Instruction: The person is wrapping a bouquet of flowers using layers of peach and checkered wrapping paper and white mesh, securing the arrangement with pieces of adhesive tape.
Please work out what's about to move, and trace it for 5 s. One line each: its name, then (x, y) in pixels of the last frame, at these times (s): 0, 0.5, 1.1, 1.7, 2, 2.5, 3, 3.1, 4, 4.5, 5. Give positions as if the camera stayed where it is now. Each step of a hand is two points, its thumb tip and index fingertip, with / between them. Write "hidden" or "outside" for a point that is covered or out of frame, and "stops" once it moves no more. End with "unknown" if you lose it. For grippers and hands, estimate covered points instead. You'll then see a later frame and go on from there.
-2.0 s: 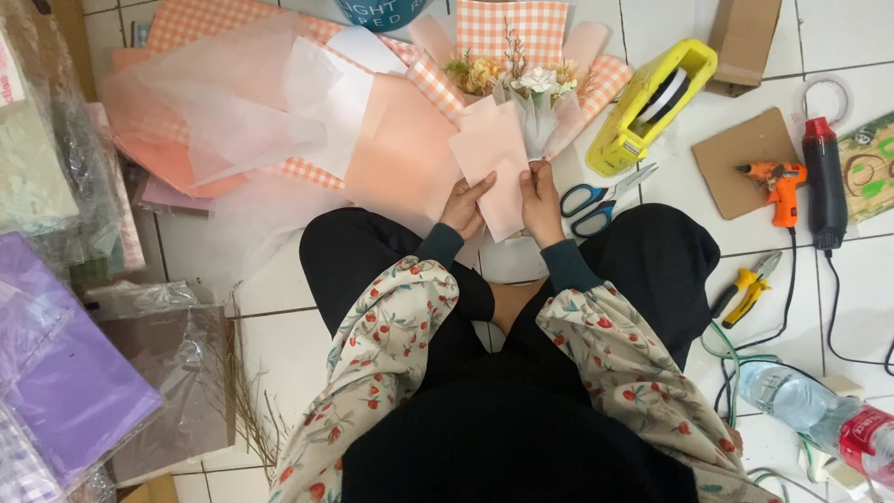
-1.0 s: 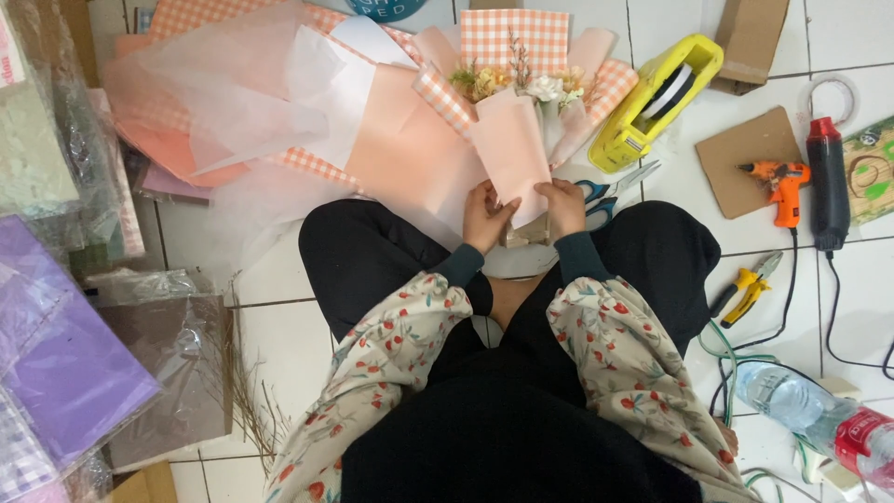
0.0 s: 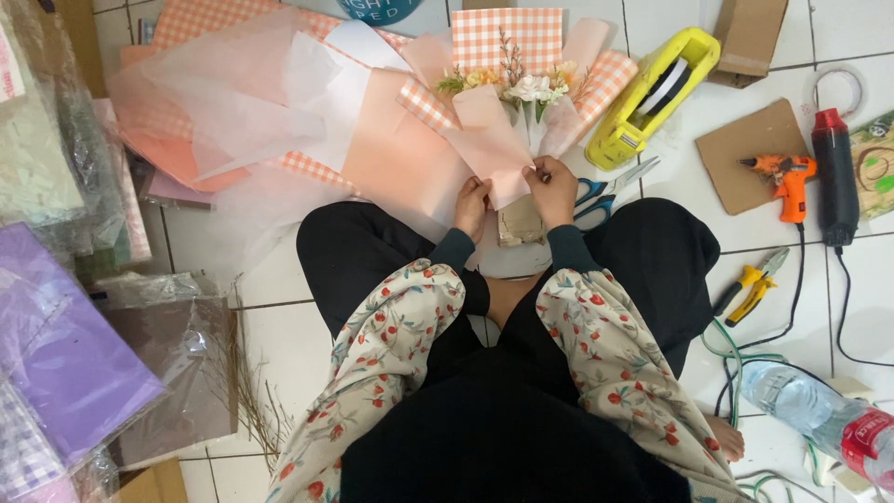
folded peach paper sheet: (490, 147) (494, 166) (494, 154) (510, 154) (524, 162) (529, 158) (506, 159) stops
left hand: (489, 179)/(489, 187) (494, 182)/(483, 178) (506, 180)/(487, 173) (514, 178)/(495, 172) (516, 181)/(510, 187) (518, 183)/(511, 187) (503, 180)/(498, 178) (505, 182)/(496, 175) (507, 191)/(506, 196) (515, 180)/(511, 192) (517, 180)/(514, 183)
right hand: (528, 168)/(530, 166) (528, 183)/(534, 178) (530, 178)/(535, 174) (542, 171)/(542, 170) (549, 175)/(553, 177) (542, 175)/(543, 180) (531, 177)/(540, 170) (532, 175)/(541, 172) (540, 175)/(543, 177) (540, 177)/(545, 176) (536, 179)/(534, 179)

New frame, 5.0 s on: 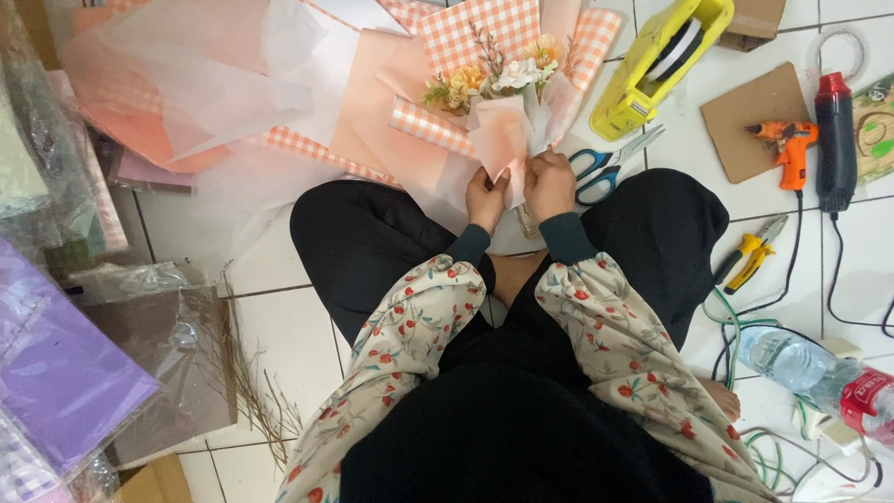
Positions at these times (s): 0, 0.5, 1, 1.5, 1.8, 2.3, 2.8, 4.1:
folded peach paper sheet: (503, 144) (504, 142) (506, 139) (506, 139) (500, 138) (490, 133) (482, 133) (477, 138)
left hand: (509, 165)/(504, 168) (508, 172)/(501, 173) (506, 170)/(485, 171) (505, 169)/(498, 173) (494, 167)/(492, 176) (476, 164)/(470, 162) (467, 153)/(461, 156) (464, 153)/(459, 151)
right hand: (529, 164)/(526, 163) (537, 155)/(543, 155) (533, 153)/(537, 151) (525, 155)/(530, 153) (522, 153)/(526, 155) (506, 160)/(511, 166) (500, 157)/(506, 165) (501, 160)/(502, 164)

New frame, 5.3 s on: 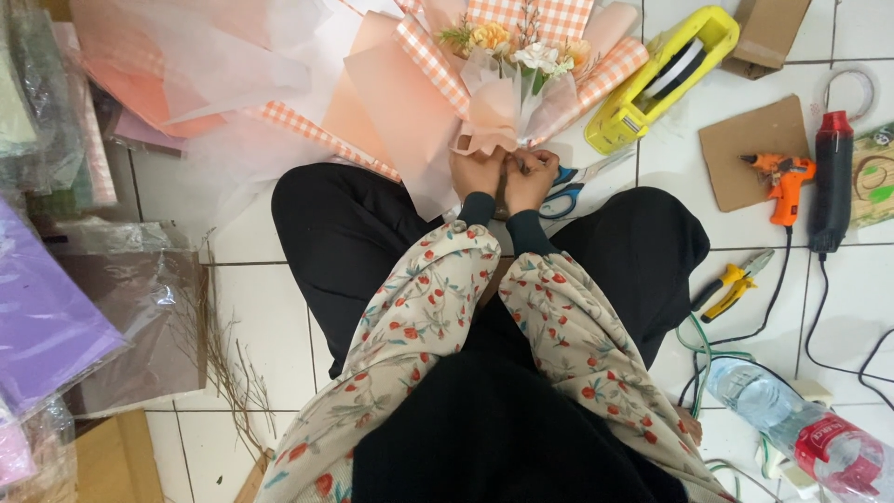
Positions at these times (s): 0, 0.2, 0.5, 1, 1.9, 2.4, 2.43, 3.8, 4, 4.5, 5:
folded peach paper sheet: (490, 119) (488, 113) (486, 106) (481, 94) (497, 83) (492, 99) (492, 99) (463, 117) (461, 123) (473, 81) (492, 98)
flower bouquet in checkered wrapping: (525, 73) (525, 73) (525, 73) (525, 73) (525, 73) (525, 73) (525, 73) (515, 50) (512, 50) (526, 2) (536, 25)
left hand: (505, 146)/(476, 133) (502, 141)/(471, 134) (500, 138)/(469, 132) (496, 134)/(474, 136) (500, 149)/(488, 145) (497, 161)/(477, 148) (499, 157)/(477, 146) (500, 137)/(468, 118) (497, 139)/(470, 122) (507, 103)/(468, 82) (522, 124)/(486, 102)
right hand: (514, 152)/(522, 158) (508, 151)/(523, 143) (499, 130)/(489, 113) (490, 59)/(500, 81) (462, 129)/(470, 131) (383, 156)/(399, 150) (399, 155)/(415, 143) (504, 131)/(540, 114) (506, 136)/(555, 108) (635, 109)/(638, 117) (536, 123)/(530, 132)

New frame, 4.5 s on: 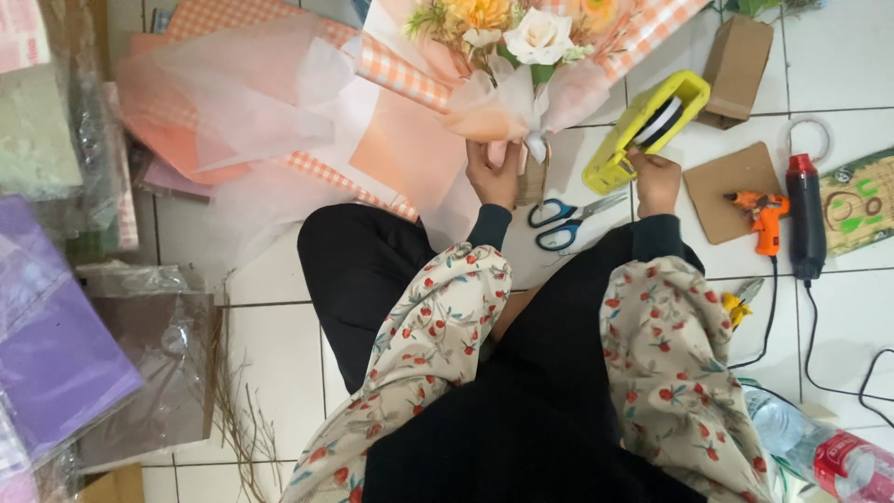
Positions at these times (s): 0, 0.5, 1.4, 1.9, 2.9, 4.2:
folded peach paper sheet: (485, 122) (501, 137) (514, 131) (509, 126) (417, 147) hidden
flower bouquet in checkered wrapping: (527, 59) (536, 77) (564, 70) (562, 69) (467, 95) (426, 93)
left hand: (516, 140)/(480, 123) (528, 159)/(495, 141) (540, 152)/(514, 133) (536, 149)/(512, 134) (454, 171)/(432, 157) (462, 147)/(479, 133)
right hand: (626, 146)/(629, 153) (544, 155)/(539, 163) (538, 144)/(546, 151) (549, 158)/(546, 148) (675, 145)/(661, 150) (502, 177)/(496, 181)

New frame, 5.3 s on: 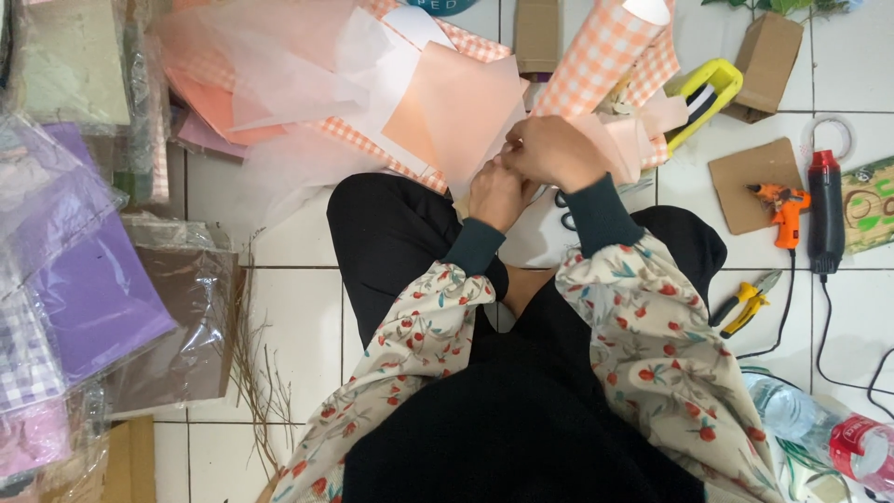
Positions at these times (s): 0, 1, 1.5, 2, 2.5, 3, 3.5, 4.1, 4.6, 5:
folded peach paper sheet: (612, 145) (581, 146) (554, 115) (581, 140) (571, 133) (577, 146) (553, 112) (523, 113) (470, 101) (453, 107)
flower bouquet in checkered wrapping: (594, 101) (595, 102) (599, 88) (575, 96) (570, 89) (579, 100) (591, 92) (586, 102) (534, 76) (530, 72)
strip of clear tape: hidden hidden (519, 164) hidden hidden hidden (532, 154) (537, 176) (539, 154) hidden
left hand: (532, 181)/(518, 174) (528, 165)/(524, 142) (530, 149)/(513, 133) (510, 154)/(506, 133) (509, 165)/(505, 137) (517, 163)/(512, 141) (522, 152)/(506, 138) (511, 156)/(494, 147) (497, 139)/(484, 148) (499, 140)/(486, 152)
right hand: (508, 154)/(508, 140) (532, 159)/(534, 155) (520, 177)/(521, 167) (506, 136)/(496, 138) (516, 164)/(507, 152) (517, 148)/(511, 145) (544, 161)/(532, 156) (562, 197)/(554, 192) (558, 162)/(555, 158) (547, 152)/(549, 154)

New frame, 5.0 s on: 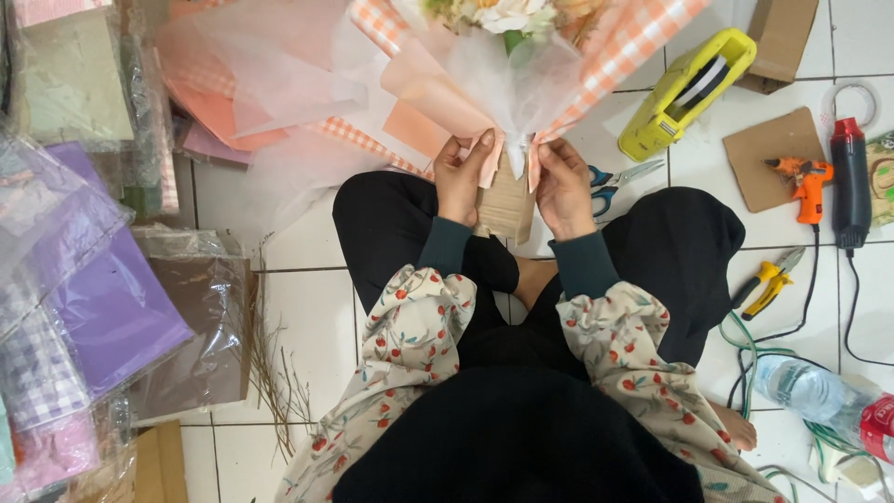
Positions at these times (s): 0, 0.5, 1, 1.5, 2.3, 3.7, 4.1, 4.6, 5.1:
folded peach paper sheet: (440, 101) (444, 104) (476, 133) (471, 171) (499, 130) (540, 135) (509, 175) (509, 158) (443, 142)
flower bouquet in checkered wrapping: (517, 59) (514, 55) (527, 71) (531, 80) (519, 74) (553, 79) (536, 112) (528, 101) (490, 85)
left hand: (489, 132)/(477, 145) (484, 138)/(468, 147) (503, 157)/(481, 150) (503, 159)/(486, 140) (530, 143)/(520, 134) (558, 157)/(539, 140) (537, 193)/(523, 178) (522, 183)/(510, 172) (492, 165)/(501, 172)
right hand: (539, 142)/(541, 144) (543, 150)/(535, 139) (512, 155)/(532, 142) (518, 162)/(549, 140) (655, 134)/(658, 141) (553, 171)/(549, 180) (648, 122)/(635, 132) (621, 159)/(622, 168) (666, 149)/(658, 155)

